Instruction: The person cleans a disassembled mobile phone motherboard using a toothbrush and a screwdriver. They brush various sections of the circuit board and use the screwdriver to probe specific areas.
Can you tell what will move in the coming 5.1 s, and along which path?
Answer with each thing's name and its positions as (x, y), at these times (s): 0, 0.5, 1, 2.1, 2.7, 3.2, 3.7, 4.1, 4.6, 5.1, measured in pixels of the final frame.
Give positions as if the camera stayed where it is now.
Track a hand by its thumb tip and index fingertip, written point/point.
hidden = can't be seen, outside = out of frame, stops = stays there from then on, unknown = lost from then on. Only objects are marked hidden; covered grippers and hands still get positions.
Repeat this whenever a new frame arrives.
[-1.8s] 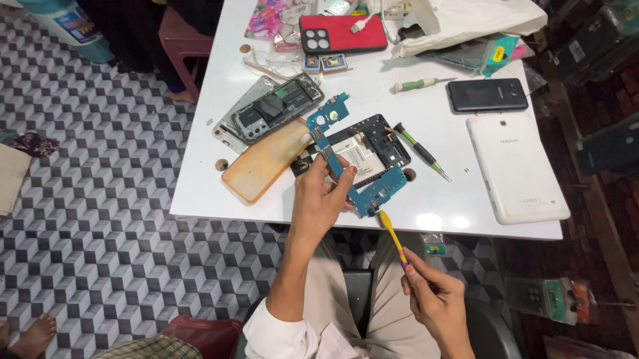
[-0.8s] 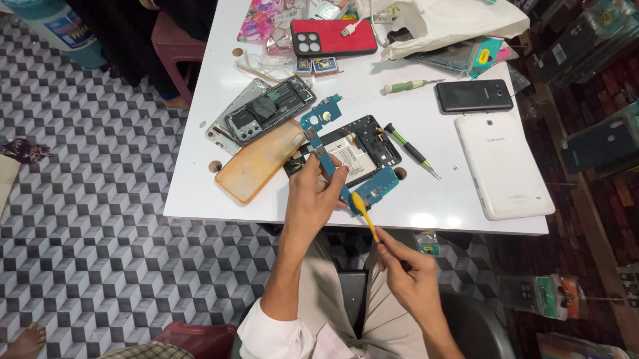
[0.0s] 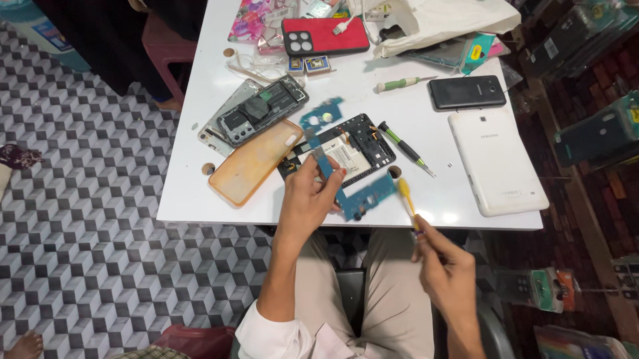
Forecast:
yellow and purple toothbrush: (412, 215) (374, 251) (409, 231) (361, 244) (385, 225) (374, 234) (375, 229) (399, 226) (362, 238) (358, 236)
left hand: (341, 174)/(336, 168) (352, 181)/(343, 160) (348, 180)/(330, 148) (345, 174)/(333, 151) (345, 181)/(331, 149) (343, 181)/(330, 151) stops
right hand: (419, 248)/(414, 222) (390, 279)/(386, 254) (409, 260)/(412, 238) (381, 267)/(377, 244) (390, 251)/(389, 231) (388, 256)/(385, 234) (391, 255)/(387, 231) (403, 256)/(401, 234) (374, 256)/(369, 237) (369, 255)/(364, 235)

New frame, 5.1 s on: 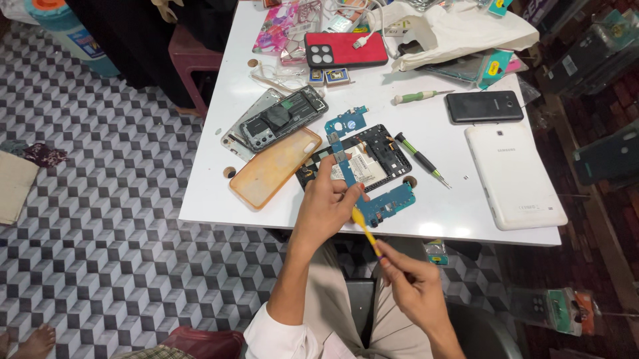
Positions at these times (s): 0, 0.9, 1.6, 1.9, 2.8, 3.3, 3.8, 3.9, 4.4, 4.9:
yellow and purple toothbrush: (373, 243) (404, 236) (411, 225) (423, 221) (445, 167) (438, 169) (430, 230) (431, 229) (438, 231) (436, 228)
right hand: (385, 263)/(379, 242) (414, 262)/(410, 244) (419, 249)/(415, 228) (430, 251)/(425, 228) (410, 196)/(420, 182) (415, 190)/(415, 184) (438, 248)/(438, 229) (440, 245)/(446, 229) (439, 261)/(442, 238) (438, 260)/(438, 238)

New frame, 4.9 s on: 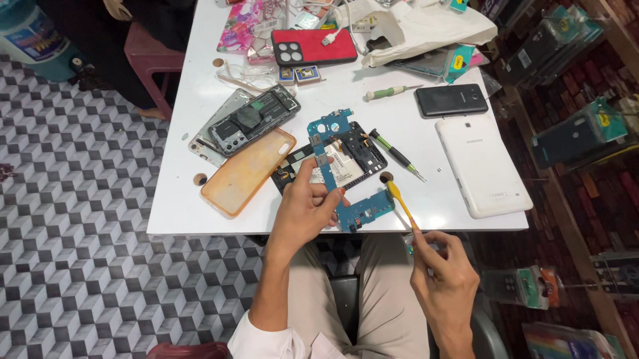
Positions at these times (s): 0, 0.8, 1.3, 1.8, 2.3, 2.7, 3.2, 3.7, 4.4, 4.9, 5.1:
blue C-shaped circuit board: (327, 176) (322, 169) (320, 171) (302, 169) (291, 167) (303, 175) (292, 175) (314, 178) (352, 199) (353, 183) (357, 184)
yellow and purple toothbrush: (412, 221) (396, 234) (379, 248) (374, 249) (416, 229) (432, 228) (375, 228) (404, 201) (415, 152) (355, 218) (372, 213)
left hand: (341, 191)/(330, 161) (337, 185)/(325, 156) (336, 184)/(324, 155) (320, 175)/(302, 155) (309, 171)/(292, 154) (304, 170)/(289, 170) (311, 180)/(296, 168) (337, 189)/(323, 168) (326, 201)/(318, 160) (295, 163)/(325, 161) (302, 164)/(325, 160)
right hand: (417, 253)/(416, 232) (404, 264)/(402, 244) (390, 271)/(387, 253) (388, 274)/(385, 257) (426, 256)/(421, 233) (434, 253)/(437, 234) (380, 250)/(383, 226) (375, 230)/(404, 197) (395, 183)/(407, 158) (366, 250)/(363, 224) (379, 248)/(378, 217)

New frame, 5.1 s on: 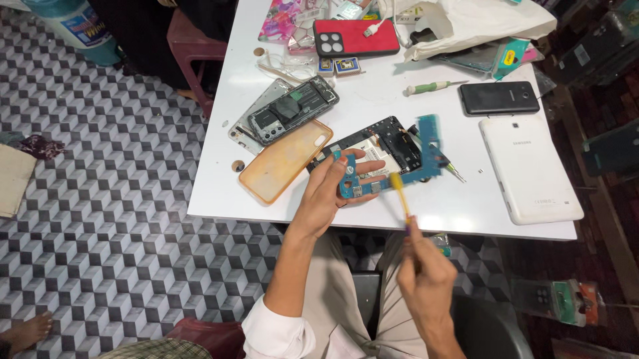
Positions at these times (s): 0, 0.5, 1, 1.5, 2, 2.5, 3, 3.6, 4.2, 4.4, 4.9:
blue C-shaped circuit board: (395, 182) (398, 172) (405, 176) (412, 183) (406, 201) (407, 189) (400, 125) (378, 152) (372, 161) (370, 159) (364, 159)
yellow and purple toothbrush: (407, 213) (399, 224) (389, 221) (405, 224) (492, 189) (499, 150) (464, 141) (454, 152) (360, 206) (357, 190) (357, 196)
left hand: (340, 158)/(363, 155) (348, 163)/(359, 157) (354, 167)/(363, 161) (355, 168)/(365, 163) (351, 178)/(361, 158) (333, 163)/(365, 173) (306, 153)/(348, 140) (318, 157)/(344, 151) (294, 160)/(349, 145) (289, 159)/(348, 149) (303, 164)/(335, 147)
right hand: (411, 249)/(413, 218) (406, 252)/(409, 229) (398, 249)/(396, 228) (418, 253)/(418, 228) (465, 205)/(498, 181) (483, 166)/(480, 154) (450, 174)/(448, 182) (443, 175)/(441, 167) (379, 238)/(372, 207) (375, 225)/(367, 193) (374, 225)/(365, 196)

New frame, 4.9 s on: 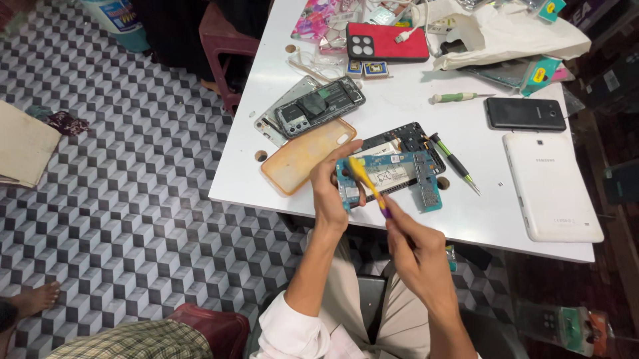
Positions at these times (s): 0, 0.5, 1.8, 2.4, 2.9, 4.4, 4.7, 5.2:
yellow and purple toothbrush: (378, 196) (380, 190) (374, 200) (385, 206) (382, 203) (392, 202) (393, 195) (407, 198)
left hand: (328, 160)/(361, 147) (336, 166)/(369, 159) (333, 161)/(370, 160) (342, 159)/(373, 161) (341, 158)/(373, 160) (343, 154)/(376, 158) (339, 153)/(374, 159) (342, 159)/(376, 164)
right hand: (393, 227)/(386, 197) (393, 217)/(386, 190) (391, 227)/(381, 202) (398, 232)/(388, 208) (398, 234)/(390, 208) (408, 224)/(394, 204) (410, 222)/(398, 200) (425, 222)/(411, 206)

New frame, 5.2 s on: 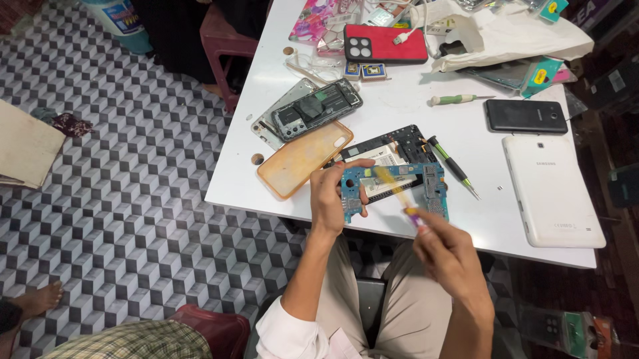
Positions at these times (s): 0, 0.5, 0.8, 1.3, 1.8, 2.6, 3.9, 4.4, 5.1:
blue C-shaped circuit board: (393, 172) (396, 174) (398, 170) (399, 170) (400, 172) (404, 176) (406, 181) (402, 178) (401, 179)
yellow and purple toothbrush: (405, 202) (398, 183) (396, 184) (394, 183) (383, 188) (388, 180) (383, 190) (399, 185) (442, 180)
left hand: (338, 163)/(373, 168) (342, 165)/(375, 169) (341, 166)/(374, 170) (342, 165)/(375, 167) (342, 166)/(371, 167) (347, 169)/(374, 173) stops
right hand: (423, 228)/(410, 210) (388, 199)/(392, 198) (387, 197)/(389, 196) (384, 194)/(385, 194) (376, 196)/(372, 189) (376, 193)/(379, 180) (375, 192)/(377, 182) (385, 195)/(391, 191) (382, 197)/(419, 189)

